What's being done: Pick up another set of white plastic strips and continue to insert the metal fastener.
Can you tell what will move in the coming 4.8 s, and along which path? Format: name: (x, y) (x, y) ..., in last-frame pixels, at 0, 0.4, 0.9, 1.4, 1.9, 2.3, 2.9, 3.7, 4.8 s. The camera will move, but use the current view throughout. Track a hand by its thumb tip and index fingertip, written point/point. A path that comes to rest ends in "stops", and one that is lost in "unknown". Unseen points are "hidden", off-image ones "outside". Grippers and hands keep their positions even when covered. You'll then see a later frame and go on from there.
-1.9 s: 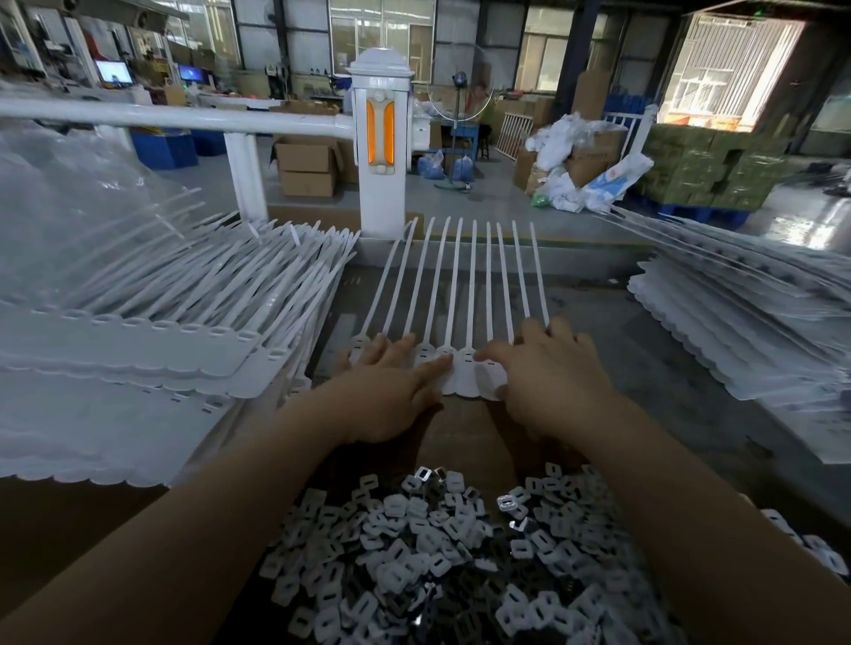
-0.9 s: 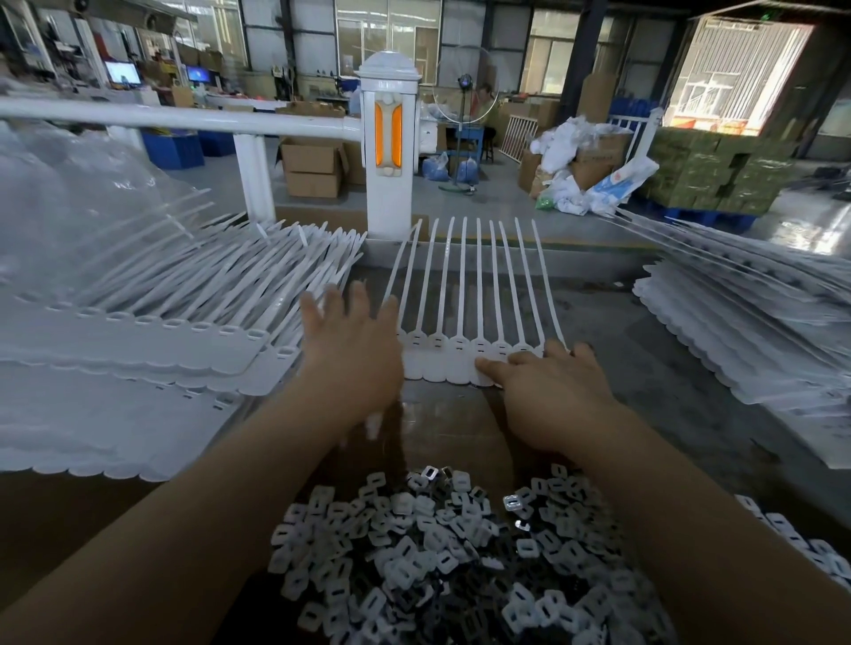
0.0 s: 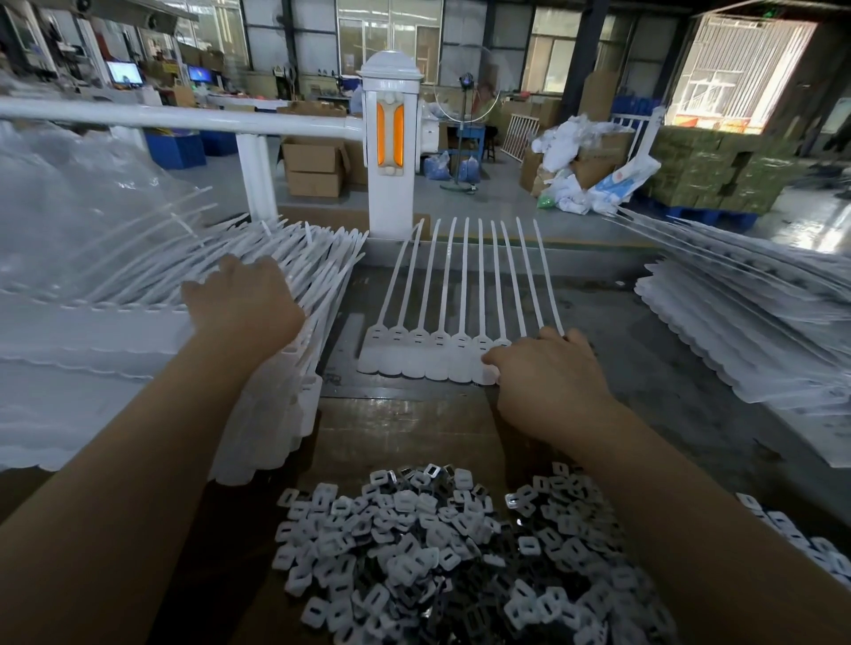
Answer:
white plastic strip set: (173, 301) (171, 289) (349, 291) (466, 358) (470, 369) (471, 357) (468, 373) (468, 366) (438, 401)
small metal fastener: hidden hidden hidden (433, 471) (433, 471) hidden hidden (431, 475) (421, 365)
left hand: (285, 305)/(263, 276) (298, 271)/(285, 241) (477, 234)/(499, 240) (440, 408)/(440, 318) (440, 446)/(460, 377) (428, 442)/(451, 373) (410, 444)/(457, 378) (430, 444)/(457, 393) (413, 366)/(415, 377)
right hand: (509, 379)/(486, 360) (490, 364)/(464, 336) (464, 286)/(440, 303) (559, 348)/(553, 353) (497, 449)/(467, 388) (424, 469)/(405, 469) (488, 449)/(456, 389) (425, 487)/(418, 474) (409, 374)/(418, 357)

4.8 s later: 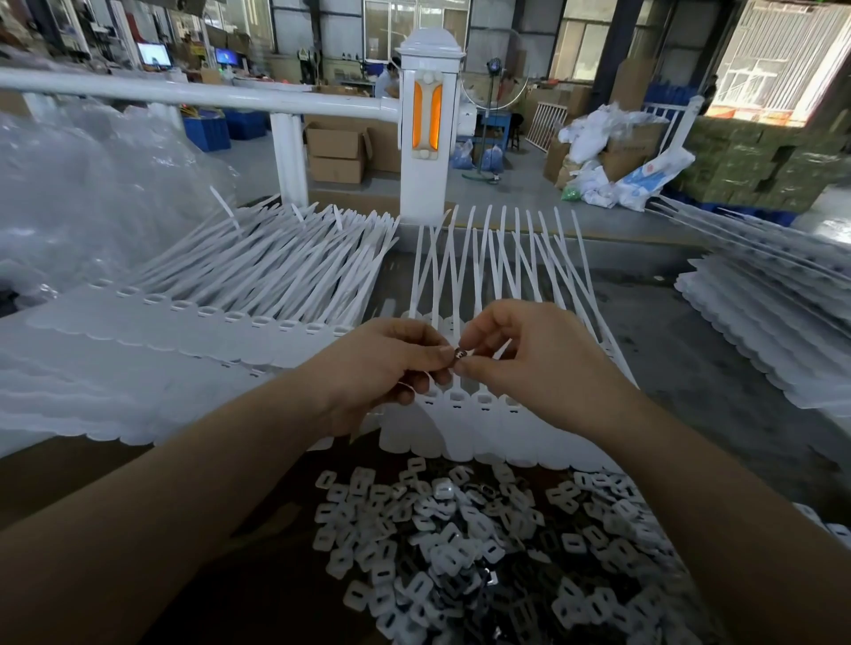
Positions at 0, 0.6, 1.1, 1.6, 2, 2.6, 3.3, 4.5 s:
small metal fastener: (459, 354) (457, 355) (459, 358) (413, 360) (408, 384) (405, 392) stops
left hand: (452, 355)/(454, 365) (449, 350)/(458, 363) (449, 351)/(456, 370) (426, 341)/(420, 357) (415, 369)/(402, 385) (412, 381)/(400, 390) (414, 384)/(402, 387) (399, 375)/(397, 383)
right hand: (449, 362)/(459, 346) (450, 363)/(457, 338) (450, 363)/(455, 353) (458, 415)/(453, 396) stops

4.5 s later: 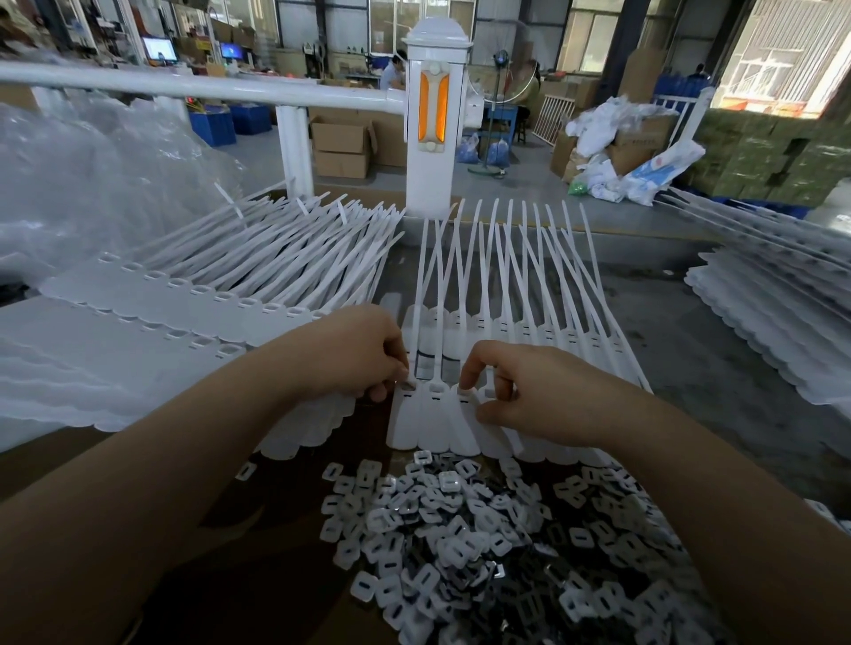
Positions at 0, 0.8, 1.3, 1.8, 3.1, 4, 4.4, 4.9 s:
left hand: (405, 369)/(403, 376) (418, 377)/(406, 372) (417, 378)/(405, 380) (416, 375)/(407, 378) (382, 421)/(418, 381) (418, 378)/(412, 376) (419, 380)/(417, 381) (409, 391)/(422, 393)

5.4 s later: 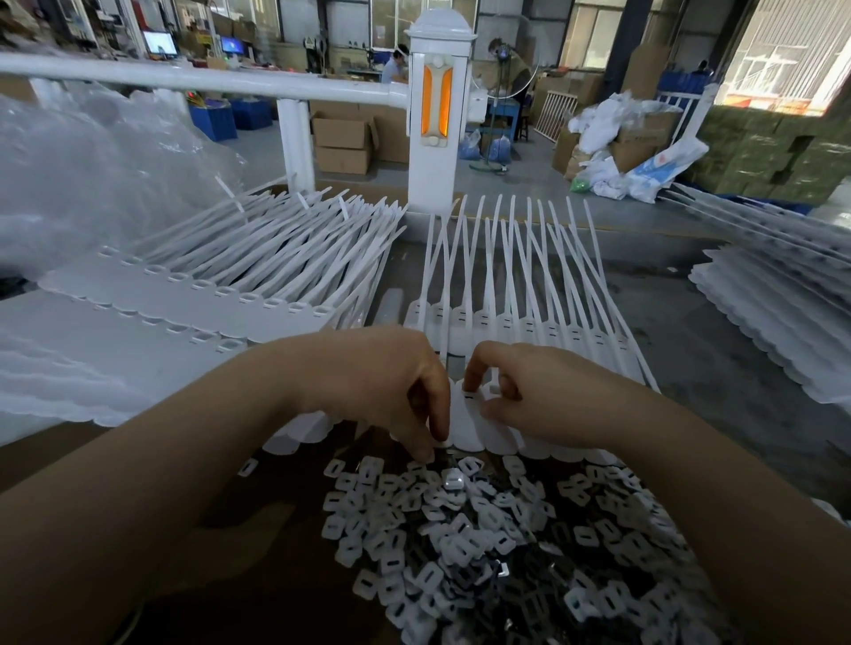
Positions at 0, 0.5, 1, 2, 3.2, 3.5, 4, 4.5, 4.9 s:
small white plastic cap: (428, 455) (441, 412) (454, 370) (429, 358) (412, 376) stops
left hand: (440, 455)/(453, 440) (454, 400)/(452, 392) (450, 379)/(453, 368) (428, 349)/(428, 356) (419, 362)/(412, 370) (418, 365)/(411, 369) (420, 361)/(417, 372) (418, 363)/(414, 373) (420, 367)/(411, 376)
right hand: (471, 401)/(462, 385) (463, 390)/(459, 387) (451, 362)/(455, 368) (472, 371)/(461, 371) (468, 393)/(461, 388) stops

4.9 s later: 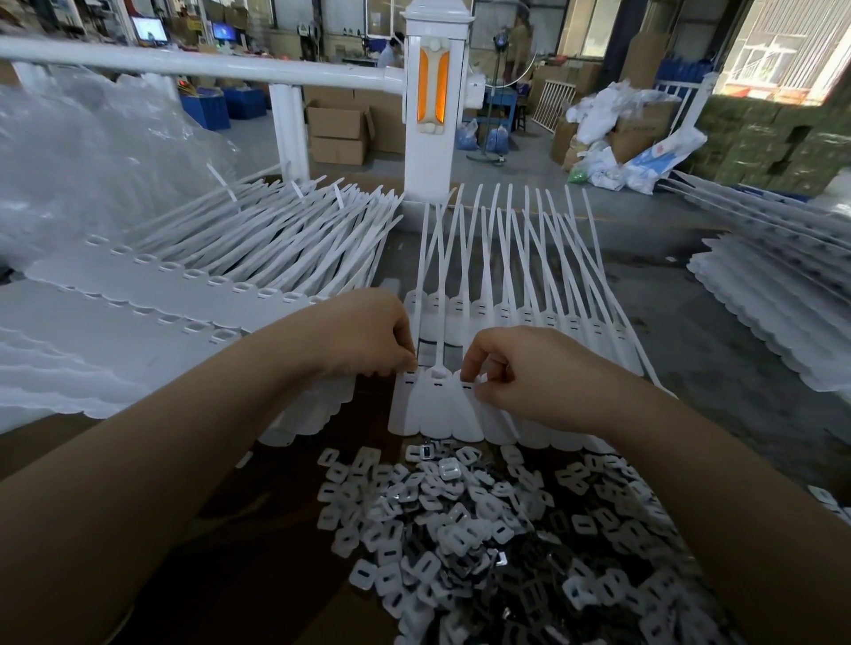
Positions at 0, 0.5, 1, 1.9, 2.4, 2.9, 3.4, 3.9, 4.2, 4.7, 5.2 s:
small metal fastener: (427, 451) (427, 451) (426, 448) (459, 350) (459, 345) (442, 354) (440, 371) (439, 374) (439, 373) hidden hidden
small white plastic cap: (414, 453) (414, 453) (414, 453) (414, 453) (414, 453) (414, 453) (414, 453) (414, 453) (414, 453) (411, 445) (464, 331)
left hand: (419, 357)/(410, 366) (417, 362)/(409, 364) (415, 362)/(407, 363) (451, 346)/(449, 355) (452, 343)/(453, 353) (447, 339)/(444, 352) (446, 354)/(437, 366) (441, 361)/(445, 361) (437, 367)/(449, 364) (428, 367)/(441, 365) (452, 356)/(459, 344)
right hand: (469, 384)/(459, 378) (470, 384)/(459, 379) (424, 446)/(396, 442) (454, 345)/(457, 332) (460, 335)/(457, 323) (462, 371)/(468, 367) (459, 398)/(469, 389) (461, 399)/(470, 389) (458, 407)/(457, 400) (407, 435)/(379, 434) (466, 328)/(459, 329)

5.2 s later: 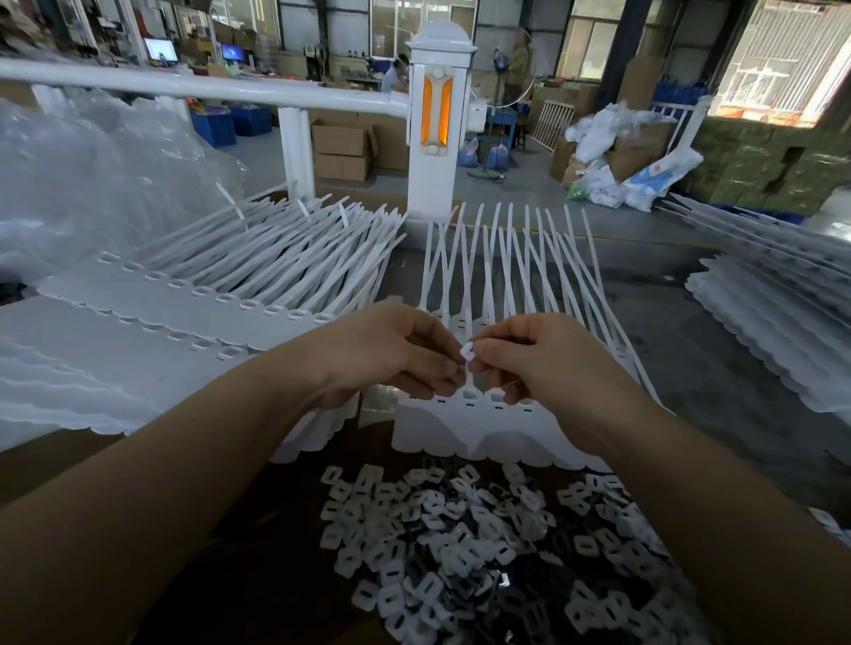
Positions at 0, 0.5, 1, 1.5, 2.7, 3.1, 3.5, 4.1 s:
small white plastic cap: (468, 351) (457, 365) (443, 385) (443, 383) hidden hidden hidden hidden
small metal fastener: hidden hidden hidden hidden hidden (437, 484) (433, 478) (471, 413)
left hand: (456, 375)/(463, 363) (452, 356)/(449, 366) (444, 372)/(444, 379) (447, 382)/(441, 381) (425, 371)/(448, 383) (423, 370)/(448, 383) (424, 370)/(450, 384) (448, 380)/(463, 375)
right hand: (469, 347)/(463, 349) (474, 356)/(469, 364) (457, 399)/(468, 396) (476, 389)/(442, 370) (433, 499)/(419, 459) (437, 494)/(429, 476) (437, 486)/(433, 483) (471, 404)/(463, 409)

